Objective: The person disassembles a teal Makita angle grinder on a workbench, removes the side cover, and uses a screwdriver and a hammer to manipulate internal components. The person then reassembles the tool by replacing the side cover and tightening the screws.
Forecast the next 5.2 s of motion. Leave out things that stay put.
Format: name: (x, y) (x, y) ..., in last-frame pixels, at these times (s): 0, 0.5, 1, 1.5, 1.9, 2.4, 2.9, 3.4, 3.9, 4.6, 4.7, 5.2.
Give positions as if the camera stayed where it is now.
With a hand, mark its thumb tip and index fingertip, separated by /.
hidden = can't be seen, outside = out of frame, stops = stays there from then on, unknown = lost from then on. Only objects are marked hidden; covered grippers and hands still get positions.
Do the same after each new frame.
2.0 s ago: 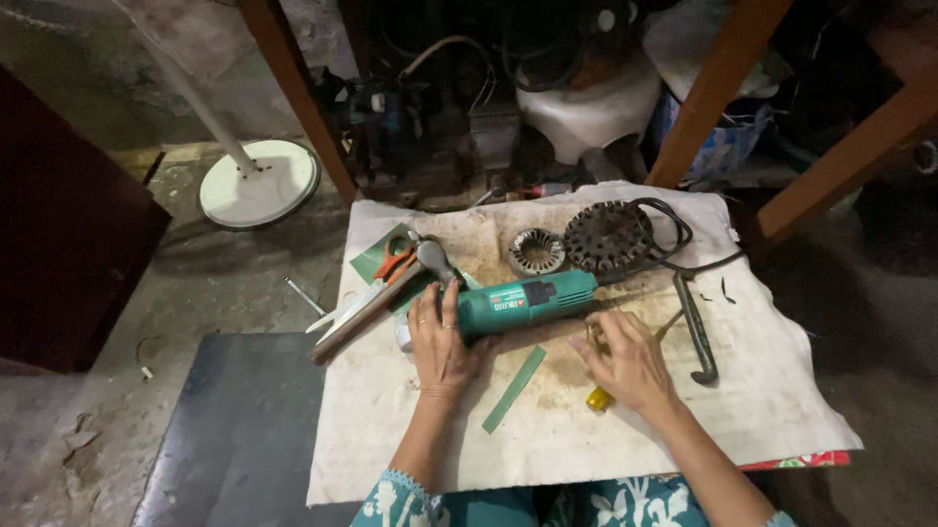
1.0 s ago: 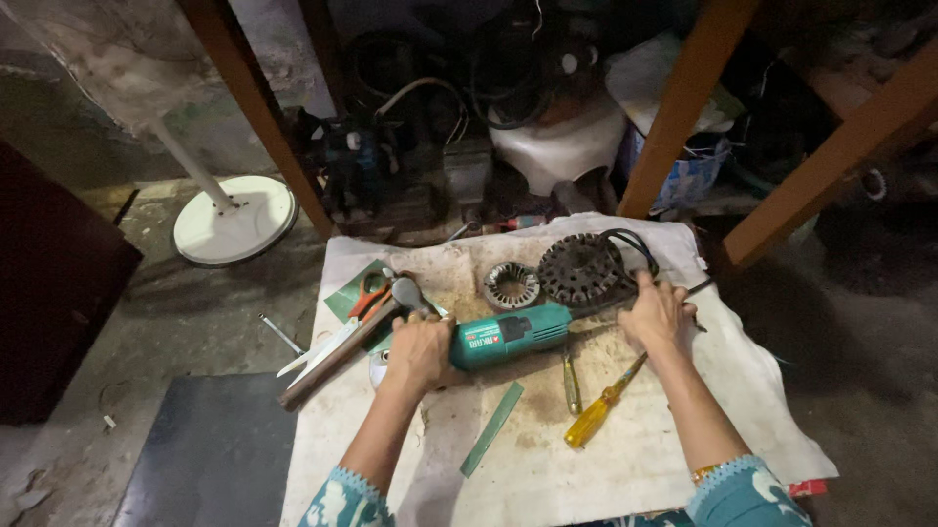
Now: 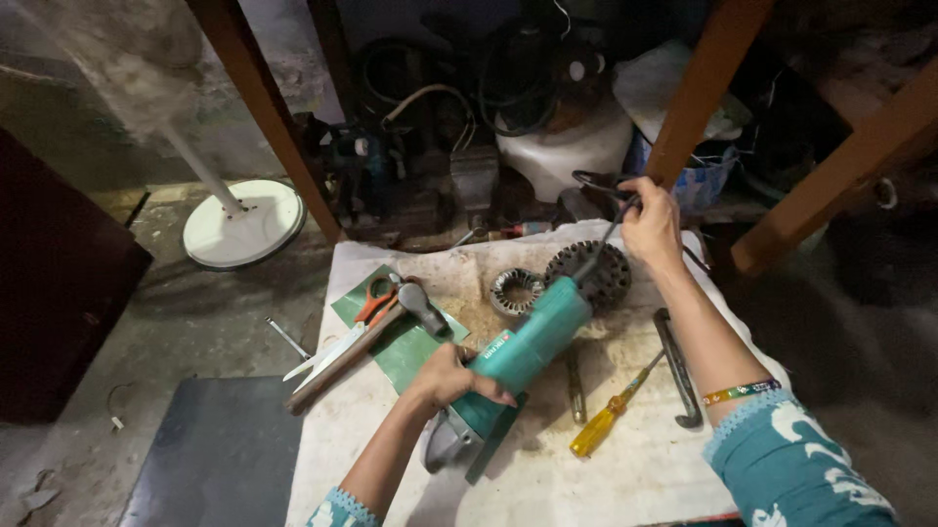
teal angle grinder: (510, 362) (504, 355) (517, 352) (523, 352) (518, 359) (522, 356) (525, 371) (536, 366) (523, 368) (510, 374) stops
small translucent tester screwdriver: (576, 389) (576, 389) (576, 389) (571, 362) (569, 367) (570, 377) (570, 372) (570, 389) stops
dark metal wrench with bent ends: (676, 367) (676, 367) (676, 367) (676, 367) (676, 367) (676, 367) (676, 367) (676, 367) (676, 367) (671, 359) (672, 359) (634, 288)
black power cord: (616, 193) (552, 214) (564, 234) stops
left hand: (502, 398)/(496, 377) (502, 382)/(512, 383) (527, 364)/(535, 350) (497, 328)/(523, 326) (499, 336)/(521, 339) (495, 331)/(520, 327) (502, 356)/(534, 343) (521, 374)/(530, 328) (515, 361)/(530, 345) (501, 355)/(537, 357) stops
right hand: (630, 204)/(624, 186) (570, 224)/(561, 196) (571, 334)/(581, 311) (564, 378)/(575, 356) (563, 382)/(575, 366) (565, 382)/(572, 361) (570, 381)/(576, 365) (582, 404)/(605, 384) (589, 393)/(602, 378) (656, 383)/(691, 384) (668, 381)/(695, 378) (646, 300)/(637, 283)

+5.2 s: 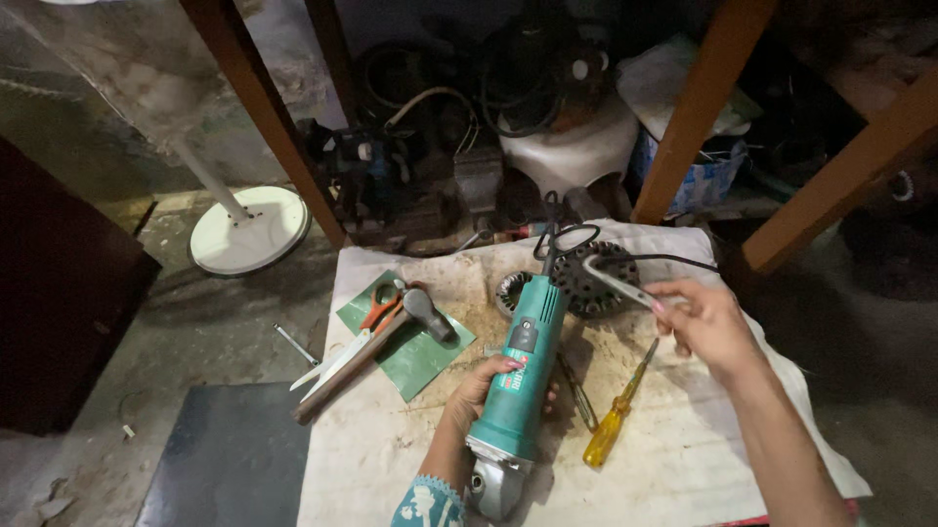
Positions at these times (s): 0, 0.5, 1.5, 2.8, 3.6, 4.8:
dark metal wrench with bent ends: (645, 299) (634, 279) (661, 270) (642, 245) (634, 350) (635, 351)
left hand: (513, 365)/(547, 363) (512, 365)/(545, 369) (512, 368)/(542, 370) (515, 370)/(545, 371) (489, 335)/(537, 354) (523, 390)/(537, 354)
right hand: (656, 310)/(647, 293) (648, 289)/(637, 280) (655, 282)/(650, 271) (649, 246)/(638, 242) (656, 368)/(648, 342) (643, 356)/(649, 345)

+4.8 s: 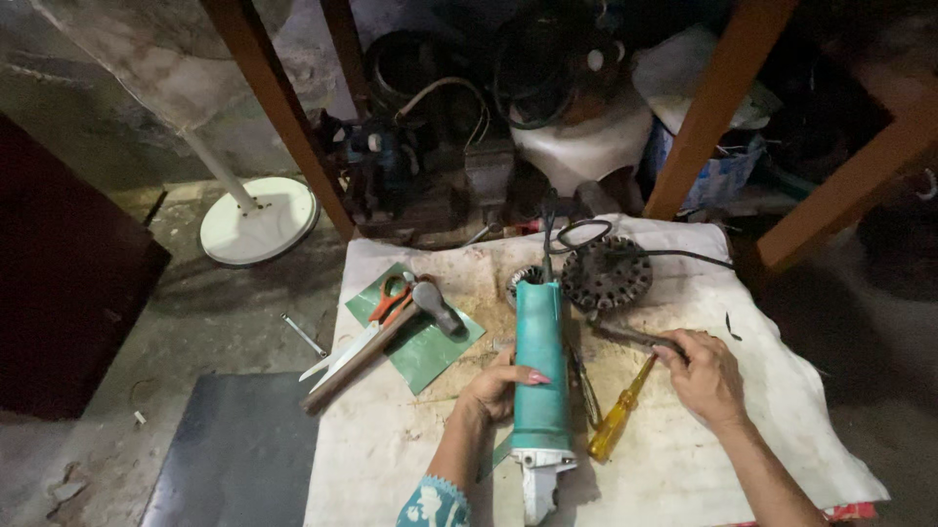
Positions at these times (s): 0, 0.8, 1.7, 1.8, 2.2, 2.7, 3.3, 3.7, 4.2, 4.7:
teal angle grinder: (541, 384) (550, 382) (552, 385) (552, 385) (553, 384) (552, 386) (551, 391) (550, 388) (550, 388) (561, 389)
dark metal wrench with bent ends: (652, 343) (593, 276) (598, 244) (600, 250) (598, 283) (594, 284) (608, 263) (669, 345) (664, 327) (668, 328)
left hand: (538, 380)/(552, 344) (542, 380)/(556, 335) (543, 381)/(558, 343) (542, 381)/(557, 340) (524, 335)/(555, 333) (535, 334)/(561, 339) (538, 338)/(560, 341) (535, 339)/(556, 341) (543, 354)/(562, 352) (557, 380)/(564, 332)
right hand: (660, 348)/(667, 337) (598, 269)/(598, 264) (606, 233)/(609, 233) (609, 241)/(613, 242) (602, 271)/(606, 274) (599, 273)/(602, 277) (617, 257)/(617, 262) (693, 344)/(691, 333) (671, 318)/(701, 302) (669, 319)/(694, 302)

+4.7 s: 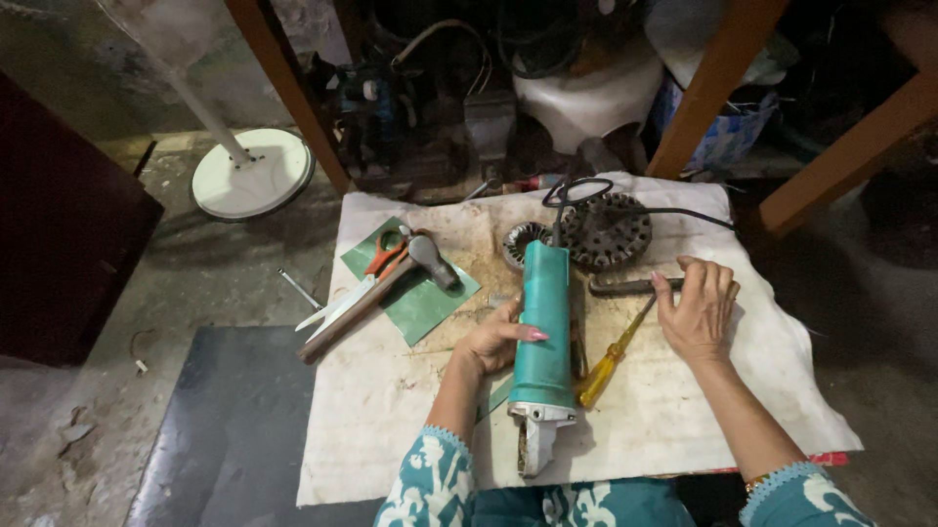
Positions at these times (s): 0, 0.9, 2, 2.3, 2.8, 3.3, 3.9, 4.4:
teal angle grinder: (544, 344) (530, 344) (528, 325) stops
small translucent tester screwdriver: (580, 353) (580, 353) (580, 353) (573, 350) (608, 276) (574, 251) stops
dark metal wrench with bent ends: (651, 285) (669, 283) (562, 268) stops
left hand: (539, 335)/(549, 290) (557, 348)/(524, 315) (516, 316)/(531, 288) (526, 305)/(533, 279) stops
right hand: (653, 277)/(679, 260) (650, 278)/(671, 269) (613, 312)/(632, 293) (562, 386)/(569, 343) (625, 269)/(622, 265) (589, 234)/(592, 232) (583, 235)/(588, 233) (576, 235)/(585, 237)

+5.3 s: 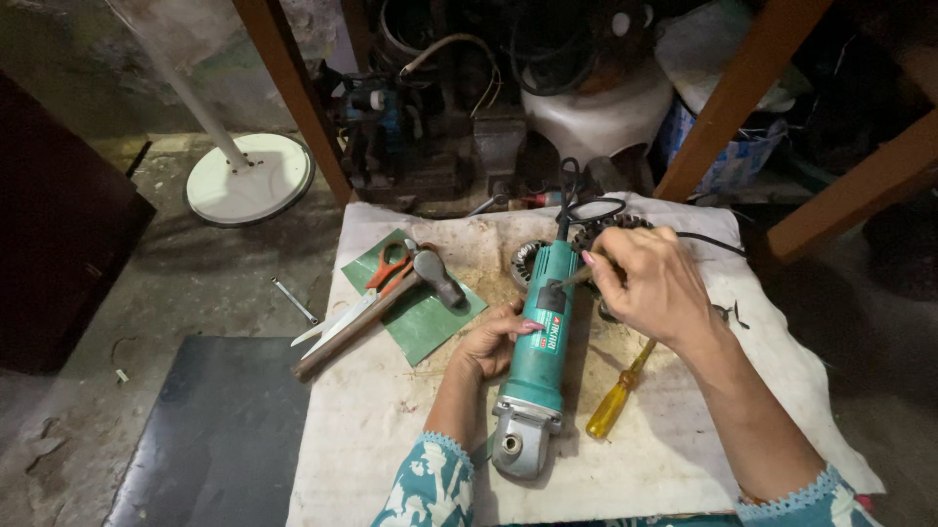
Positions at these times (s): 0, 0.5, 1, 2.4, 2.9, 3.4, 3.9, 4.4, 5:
yellow-handled screwdriver: (623, 385) (623, 385) (623, 385) (623, 385) (623, 385) (623, 385) (629, 406) (686, 234) (597, 223)
small translucent tester screwdriver: (583, 274) (588, 263) (568, 267) (571, 273) (643, 315) (620, 351) (617, 337) stops
left hand: (535, 327)/(546, 297) (546, 337)/(552, 302) (558, 329)/(570, 332) (550, 333)/(536, 319) (538, 328)/(548, 323) (540, 325)/(545, 320) (536, 324)/(549, 317) stops
right hand: (588, 256)/(604, 260) (563, 233)/(559, 243) (563, 193)/(551, 215) (608, 188)/(588, 212) (687, 239)/(668, 252) (629, 360)/(641, 334) (646, 434)/(603, 407) (678, 234)/(740, 161) (585, 222)/(608, 167)

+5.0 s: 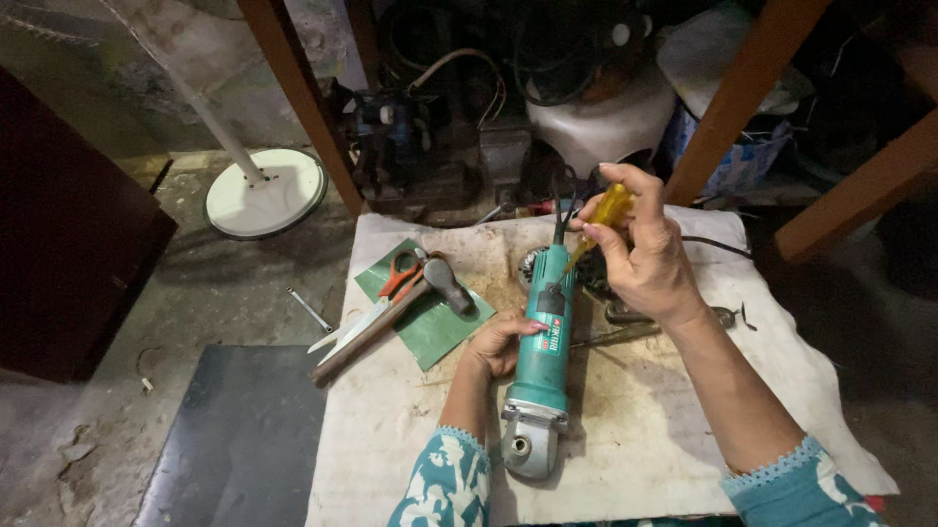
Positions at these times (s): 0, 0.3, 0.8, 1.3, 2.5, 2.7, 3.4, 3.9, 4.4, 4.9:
yellow-handled screwdriver: (598, 224) (600, 224) (601, 227) (600, 228) (585, 249) (588, 247) (603, 242) (651, 261) (658, 350) (635, 360)
left hand: (539, 326)/(553, 320) (539, 327)/(552, 320) (540, 326)/(554, 320) (548, 328)/(554, 309) (554, 333)/(565, 336) (556, 334)/(562, 336) (552, 335)/(561, 336) (536, 320)/(543, 317) (524, 301)/(549, 301) (530, 312)/(546, 305)
right hand: (588, 224)/(607, 173) (592, 226)/(611, 174) (590, 227)/(605, 176) (597, 167)/(576, 208) (605, 159)/(579, 192) (608, 158)/(581, 190) (660, 141)/(627, 170) (741, 190)/(719, 216) (692, 309)/(699, 306) (617, 362)/(645, 336)

